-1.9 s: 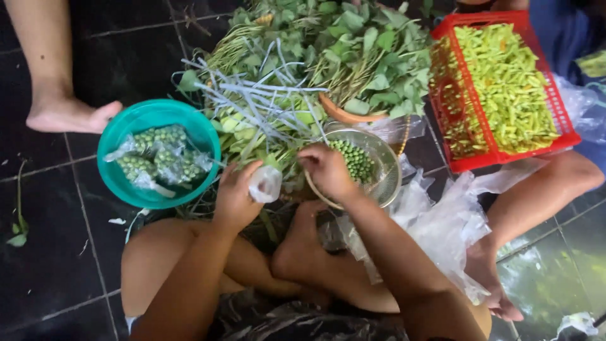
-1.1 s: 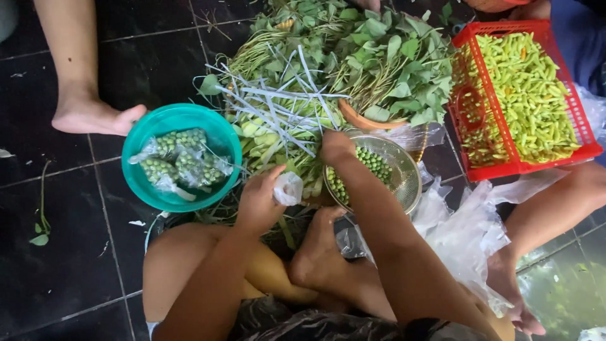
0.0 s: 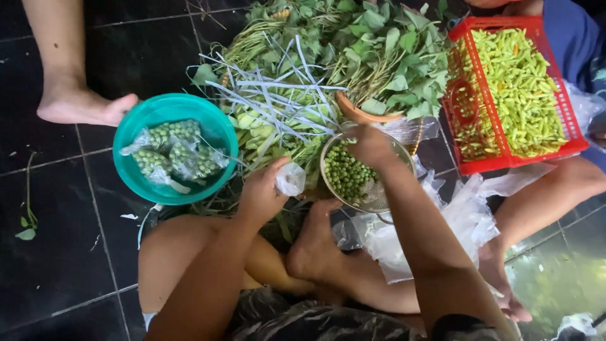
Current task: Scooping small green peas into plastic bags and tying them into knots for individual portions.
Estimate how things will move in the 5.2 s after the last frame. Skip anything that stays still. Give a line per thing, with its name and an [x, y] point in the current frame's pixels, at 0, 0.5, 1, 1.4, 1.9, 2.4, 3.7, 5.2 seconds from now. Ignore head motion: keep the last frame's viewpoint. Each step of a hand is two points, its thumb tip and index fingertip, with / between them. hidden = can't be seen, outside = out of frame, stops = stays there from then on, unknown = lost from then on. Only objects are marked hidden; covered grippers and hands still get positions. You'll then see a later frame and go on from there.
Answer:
small clear plastic bag: [290, 179] [294, 183] [293, 181] [295, 186] [305, 176] [325, 191] [356, 161] [328, 200]
stainless steel bowl: hidden hidden hidden hidden hidden outside outside [291, 62]
left hand: [285, 183]/[288, 154] [292, 186]/[291, 158] [292, 186]/[289, 158] [298, 190]/[294, 161] [318, 186]/[307, 154] [324, 211]/[315, 173] outside [322, 210]/[341, 175]
right hand: [350, 146]/[345, 140] [317, 140]/[321, 145] [326, 144]/[325, 141] [356, 161]/[365, 149] [328, 193]/[326, 182] [369, 169]/[355, 161] [375, 161]/[373, 152] [337, 208]/[334, 203]

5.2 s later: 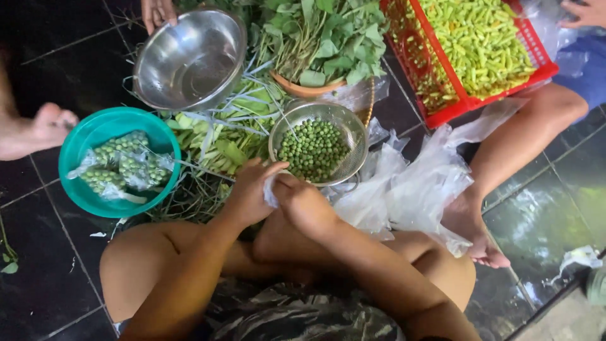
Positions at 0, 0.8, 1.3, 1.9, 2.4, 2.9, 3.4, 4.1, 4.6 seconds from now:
small clear plastic bag: [273, 189] [288, 146] [310, 142] [297, 141] [290, 139] [305, 143] [311, 144] [313, 143] [318, 146]
left hand: [276, 200]/[285, 162] [305, 152]/[283, 115] [326, 158]/[311, 124] [316, 156]/[295, 114] [308, 153]/[284, 112] [318, 156]/[301, 115] [324, 159]/[304, 114] [320, 145]/[313, 146] [324, 143]/[315, 141]
right hand: [277, 197]/[273, 193] [305, 182]/[309, 181] [323, 108]/[325, 102] [330, 116]/[327, 112] [304, 186]/[298, 172] [329, 129]/[326, 125] [321, 125]/[312, 121] [321, 143]/[313, 135] [332, 129]/[330, 126]

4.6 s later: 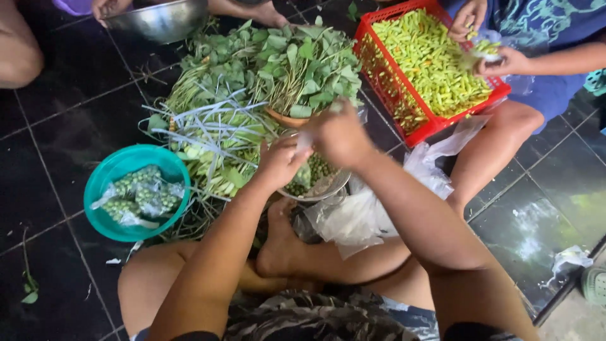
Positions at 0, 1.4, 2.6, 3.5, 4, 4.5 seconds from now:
small clear plastic bag: [302, 156] [281, 194] [249, 203] [248, 235] [142, 193] [138, 194]
left hand: [307, 155]/[299, 156] [273, 172]/[279, 168] [253, 205]/[250, 202] [250, 230]/[249, 232] [201, 197]/[194, 183] [277, 233]/[278, 227]
right hand: [311, 139]/[309, 136] [299, 169]/[289, 168] [253, 215]/[257, 209] [254, 218]/[255, 218] [320, 213]/[322, 215] [361, 158]/[355, 151]

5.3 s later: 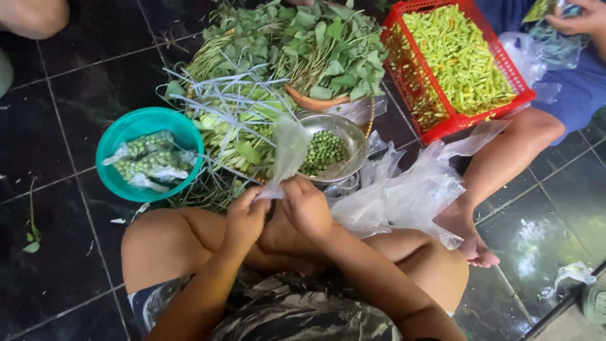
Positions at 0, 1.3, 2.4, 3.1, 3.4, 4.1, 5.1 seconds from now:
small clear plastic bag: [287, 156] [264, 176] [276, 165] [256, 164] [233, 166] [297, 135] [321, 146]
metal colander of green peas: [326, 149] [326, 149] [326, 149] [308, 152] [301, 153] [321, 154] [321, 154]
left hand: [269, 196]/[268, 189] [277, 195]/[261, 167] [267, 164]/[268, 155] [262, 172]/[255, 155] [249, 170]/[226, 144] [313, 141]/[297, 115] [327, 164]/[316, 136]
right hand: [285, 197]/[285, 189] [277, 193]/[272, 172] [313, 140]/[310, 138] [194, 125]/[181, 116] [322, 133]/[323, 134] [295, 192]/[295, 195] [327, 117]/[327, 120]

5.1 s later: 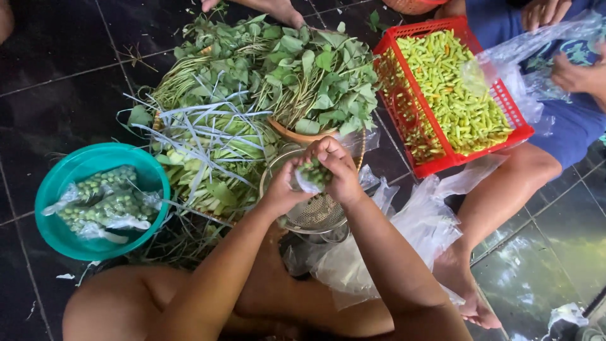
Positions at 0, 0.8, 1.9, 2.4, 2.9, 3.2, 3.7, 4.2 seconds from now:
small clear plastic bag: [311, 177] [303, 175] [296, 177] [302, 178] [304, 177] [299, 173] [301, 176] [281, 162]
left hand: [316, 196]/[305, 166] [312, 201]/[288, 151] [296, 191]/[289, 149] [311, 194]/[290, 146] [311, 192]/[290, 142] [310, 190]/[292, 142] [286, 169]/[288, 154] [268, 145]/[269, 144]
right hand: [320, 155]/[319, 157] [299, 195]/[296, 194] [334, 153]/[326, 157] [327, 154]/[323, 163] [322, 164]/[313, 169] [313, 175]/[310, 166] [319, 161]/[312, 149] [292, 189]/[296, 173]

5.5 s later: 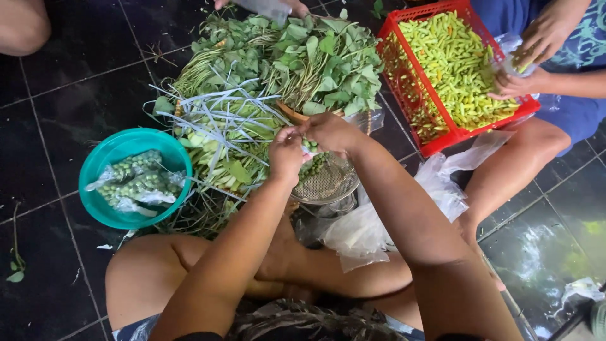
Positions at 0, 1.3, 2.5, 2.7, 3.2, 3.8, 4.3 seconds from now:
small clear plastic bag: [310, 156] [297, 162] [265, 216] [248, 190] [289, 225] [272, 219] [260, 241]
left hand: [296, 133]/[299, 129] [284, 143]/[284, 137] [283, 197]/[275, 195] [255, 176]/[250, 174] [282, 206]/[287, 195] [272, 224]/[272, 218] [260, 239]/[262, 239]
right hand: [304, 134]/[300, 131] [303, 146]/[301, 143] [308, 174]/[308, 173] [305, 196]/[301, 200] [295, 205]/[287, 201] [274, 223]/[275, 220] [262, 245]/[263, 242]

